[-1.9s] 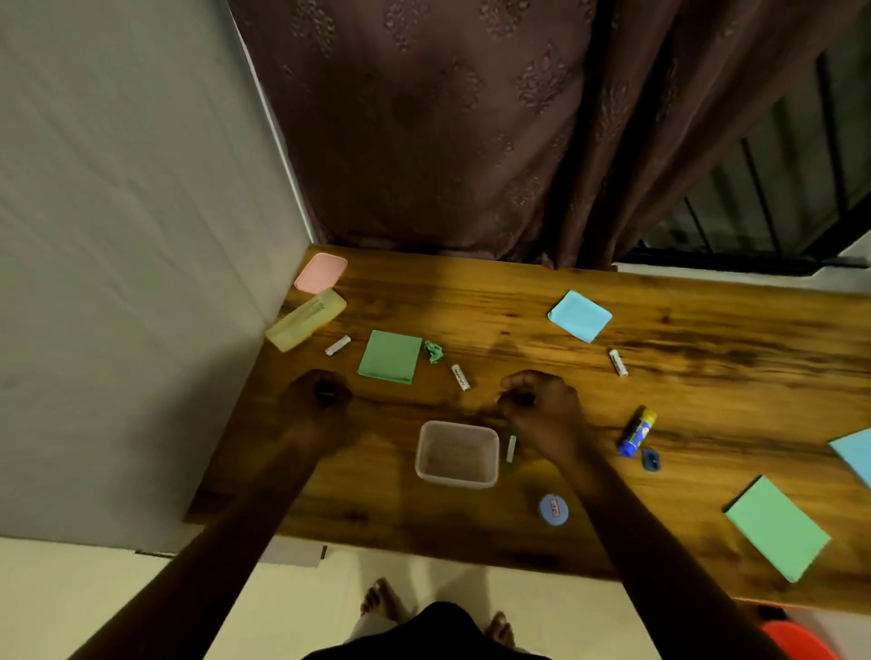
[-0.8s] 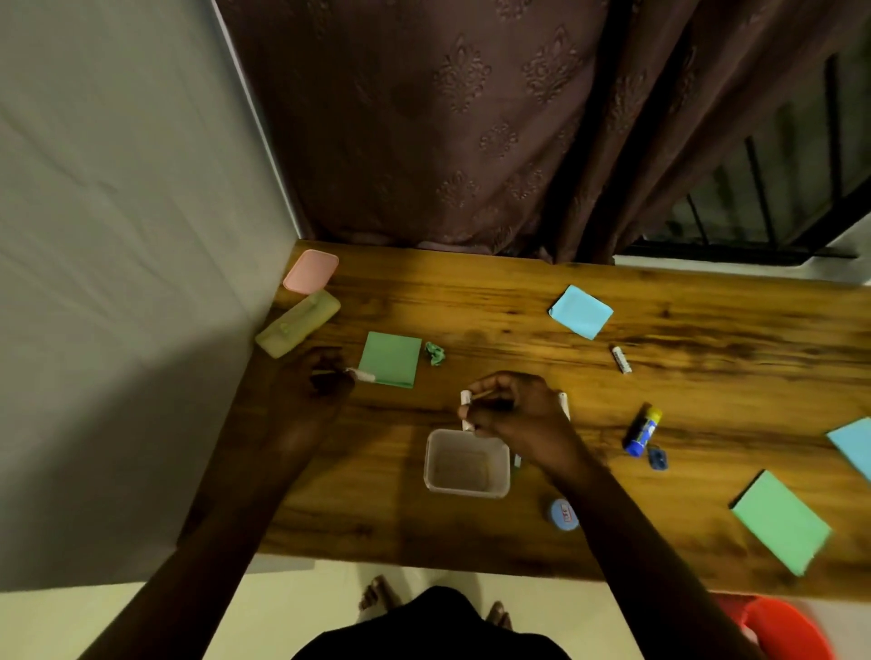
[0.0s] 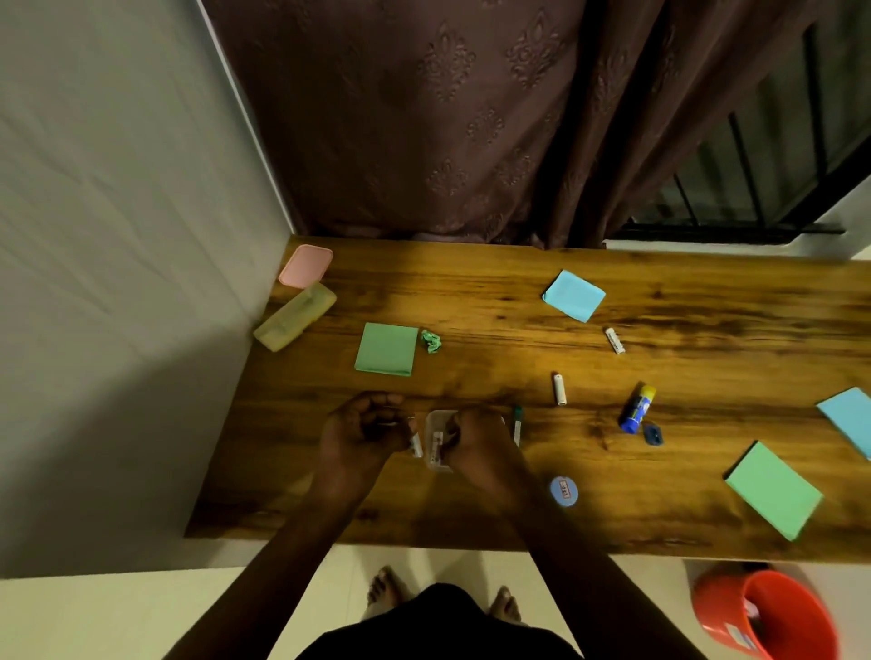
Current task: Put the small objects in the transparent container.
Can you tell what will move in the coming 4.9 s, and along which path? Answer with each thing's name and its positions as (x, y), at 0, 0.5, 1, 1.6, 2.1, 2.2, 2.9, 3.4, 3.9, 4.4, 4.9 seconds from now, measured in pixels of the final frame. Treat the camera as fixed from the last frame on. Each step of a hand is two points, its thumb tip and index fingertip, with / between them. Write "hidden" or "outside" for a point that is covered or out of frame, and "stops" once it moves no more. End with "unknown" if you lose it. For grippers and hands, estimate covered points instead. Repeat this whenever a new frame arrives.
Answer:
white battery: (416, 445) (437, 447) stops
white battery: (438, 446) (459, 429) (450, 442) (460, 445) stops
white battery: (559, 389) (559, 389) (559, 389) (559, 389) (559, 389) (559, 389) (566, 370) (471, 384) (430, 412) (464, 423) (475, 437)
white battery: (615, 340) (615, 340) (615, 340) (615, 340) (615, 340) (615, 340) (601, 344) (500, 406) (446, 439) (472, 448) (472, 448)
left hand: (412, 432)/(403, 406) (440, 413)/(435, 402) (420, 411)/(419, 403) (495, 377)/(495, 370) (566, 378)/(554, 365) (575, 379)/(555, 363) (575, 379)/(572, 359) (483, 395)/(478, 370) (440, 425)/(434, 404) (471, 440)/(469, 416) (468, 446)/(459, 424)
right hand: (439, 443)/(448, 433) (442, 447)/(448, 429) (440, 443)/(447, 426) (531, 412)/(524, 407) (609, 379)/(610, 367) (614, 366)/(615, 345) (607, 354)/(602, 329) (504, 423)/(504, 397) (446, 436)/(452, 421) (512, 406)/(502, 400) (500, 413)/(504, 410)

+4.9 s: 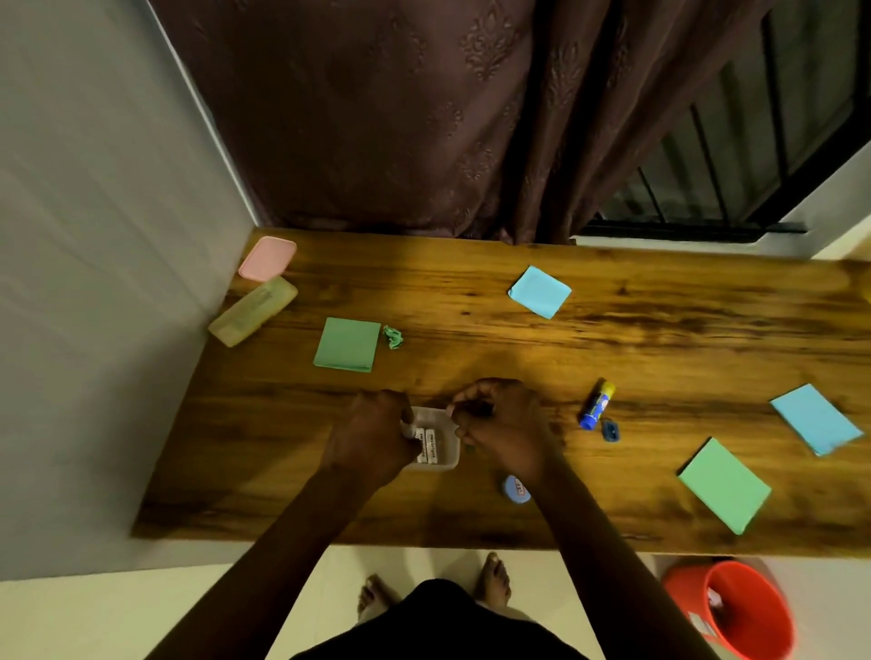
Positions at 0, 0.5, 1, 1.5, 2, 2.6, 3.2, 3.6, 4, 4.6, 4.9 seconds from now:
pink container lid: (267, 259) (267, 259) (267, 259) (267, 259) (267, 259) (270, 257) (277, 248) (324, 264) (397, 356) (413, 432) (412, 430)
left hand: (420, 444)/(411, 422) (388, 413)/(388, 415) (289, 359)/(285, 356) (348, 341)/(341, 342) (308, 304)/(306, 310) (261, 255)/(255, 282) (253, 239)/(241, 238) (290, 283)/(286, 255) (357, 352)/(362, 333) (378, 419)/(376, 426) (376, 416)/(371, 417)
right hand: (449, 411)/(452, 408) (437, 411)/(438, 406) (392, 394)/(394, 397) (450, 385)/(445, 385) (410, 306)/(406, 304) (284, 257)/(287, 240) (305, 255)/(309, 244) (361, 283)/(353, 265) (435, 346)/(431, 337) (448, 417)/(448, 411) (449, 417)/(448, 406)

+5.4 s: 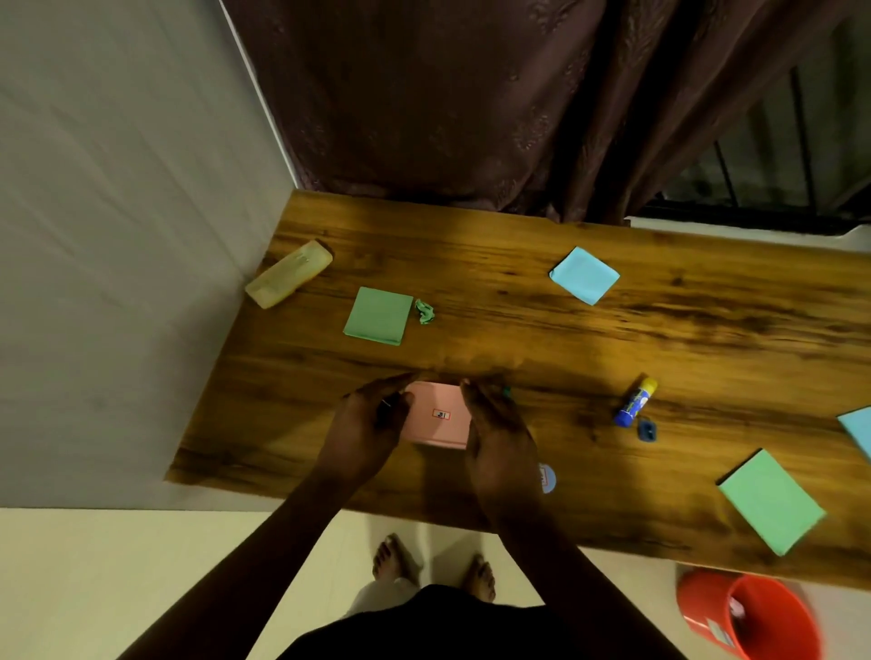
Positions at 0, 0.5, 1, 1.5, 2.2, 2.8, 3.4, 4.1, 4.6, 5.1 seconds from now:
crumpled green paper: (425, 312) (425, 312) (427, 322) (546, 337) outside outside outside outside outside hidden
left hand: (407, 397)/(417, 377) (411, 352)/(417, 322) (426, 329)/(429, 313) (554, 348)/(563, 337) outside outside outside outside outside outside
right hand: (469, 442)/(471, 384) (483, 407)/(492, 363) (529, 424)/(528, 403) (618, 463)/(619, 438) outside outside outside outside outside outside

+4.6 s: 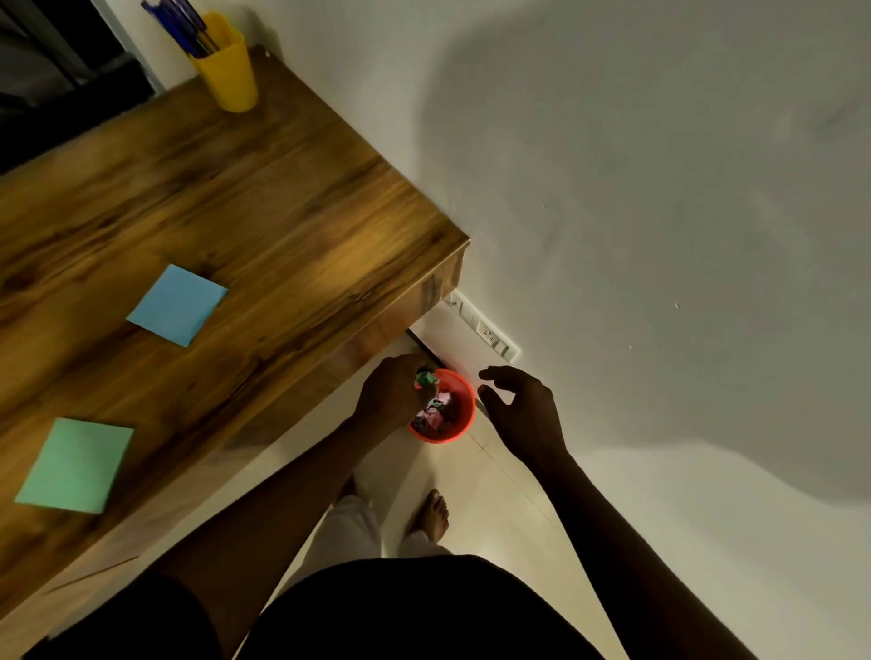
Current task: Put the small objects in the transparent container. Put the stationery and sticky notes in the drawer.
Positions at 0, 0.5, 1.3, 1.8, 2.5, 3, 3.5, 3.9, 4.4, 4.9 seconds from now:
left hand: (434, 393)/(434, 366) (412, 373)/(403, 349) outside outside outside outside outside outside outside outside
right hand: (484, 390)/(482, 374) (449, 394)/(442, 376) (45, 576)/(38, 569) outside outside outside outside outside outside outside

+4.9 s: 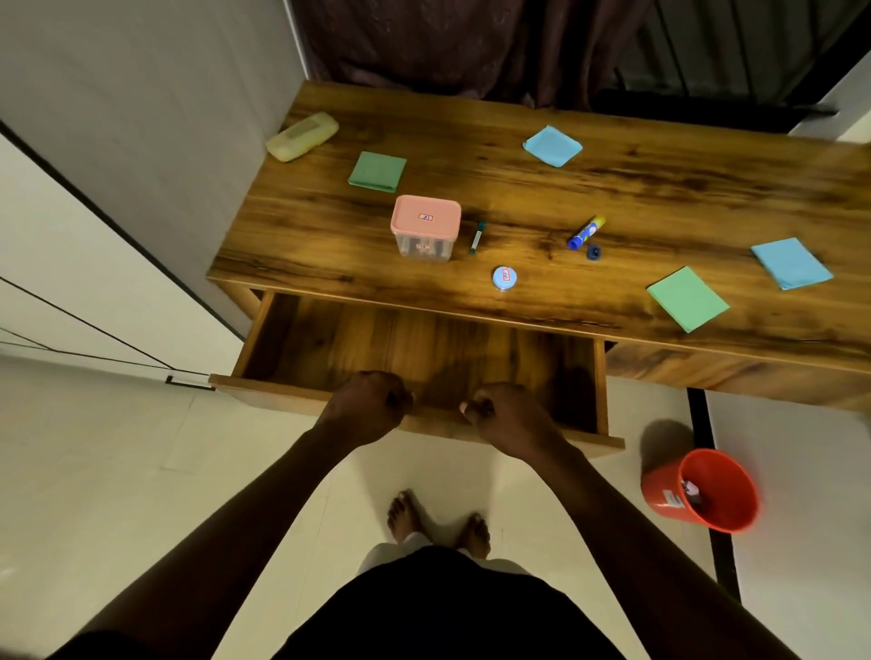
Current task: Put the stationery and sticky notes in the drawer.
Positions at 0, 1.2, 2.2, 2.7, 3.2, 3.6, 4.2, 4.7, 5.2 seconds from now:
pink container lid: (426, 216) (426, 216) (395, 247) (321, 332) (308, 318) stops
transparent plastic container: (425, 242) (425, 242) (397, 275) (329, 353) (316, 338) stops
wooden drawer: (419, 381) (421, 411) stops
pale yellow pencil case: (302, 136) (302, 136) (302, 136) (302, 136) (302, 136) (302, 136) (302, 136) (313, 134) (325, 133)
left hand: (411, 395)/(406, 406) (395, 380)/(396, 387) (357, 254)/(361, 254) (291, 349)/(296, 341) (293, 333)/(295, 327) (306, 348)/(311, 349) (288, 189)/(277, 184) unknown
right hand: (461, 404)/(474, 416) (446, 378)/(452, 386) (424, 258)/(428, 274) (347, 348)/(356, 349) (330, 331)/(345, 337) (337, 324)/(344, 338) (340, 232)/(337, 243) (364, 223)/(362, 230) (461, 234)/(474, 213)

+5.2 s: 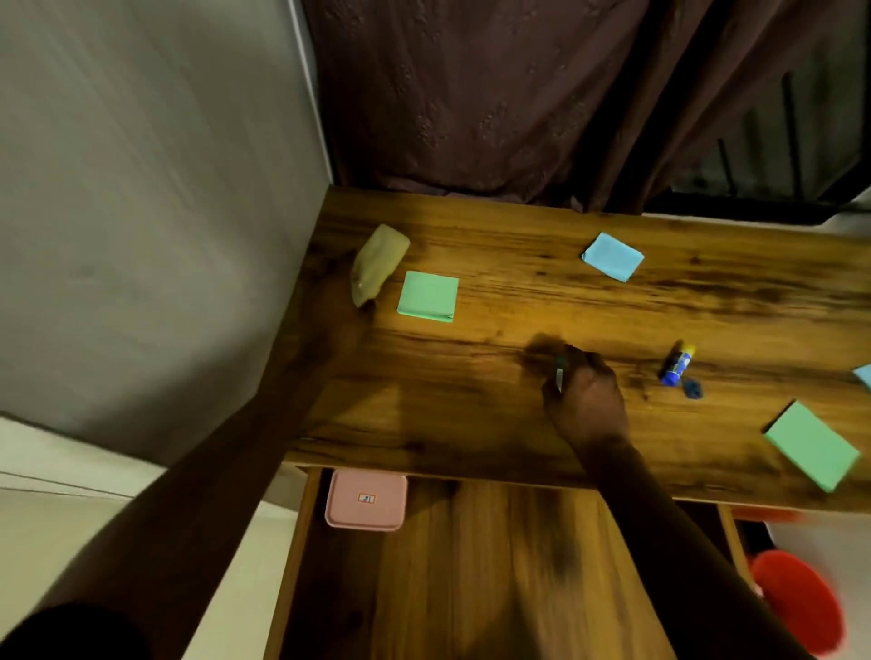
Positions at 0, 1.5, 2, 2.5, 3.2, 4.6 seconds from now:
pale yellow pencil case: (377, 265) (351, 602) (341, 600) (343, 605) (362, 623) (362, 623)
small green and white lead case: (559, 374) (400, 559) (394, 553) (393, 568) hidden (423, 579)
small round blue tub: (605, 433) (605, 433) (605, 433) (605, 433) (605, 433) (451, 647)
small dark blue sharpener: (693, 389) (693, 389) (693, 389) (693, 389) (693, 389) (534, 570)
left hand: (374, 301)/(357, 260) (381, 658)/(339, 575) (375, 649)/(341, 567) (381, 651)/(345, 562) (551, 527)/(535, 475) outside/(459, 615)
right hand: (551, 384)/(561, 355) (386, 580)/(396, 552) (392, 570)/(399, 543) (397, 573)/(408, 558) (598, 490)/(604, 498) (523, 584)/(527, 553)

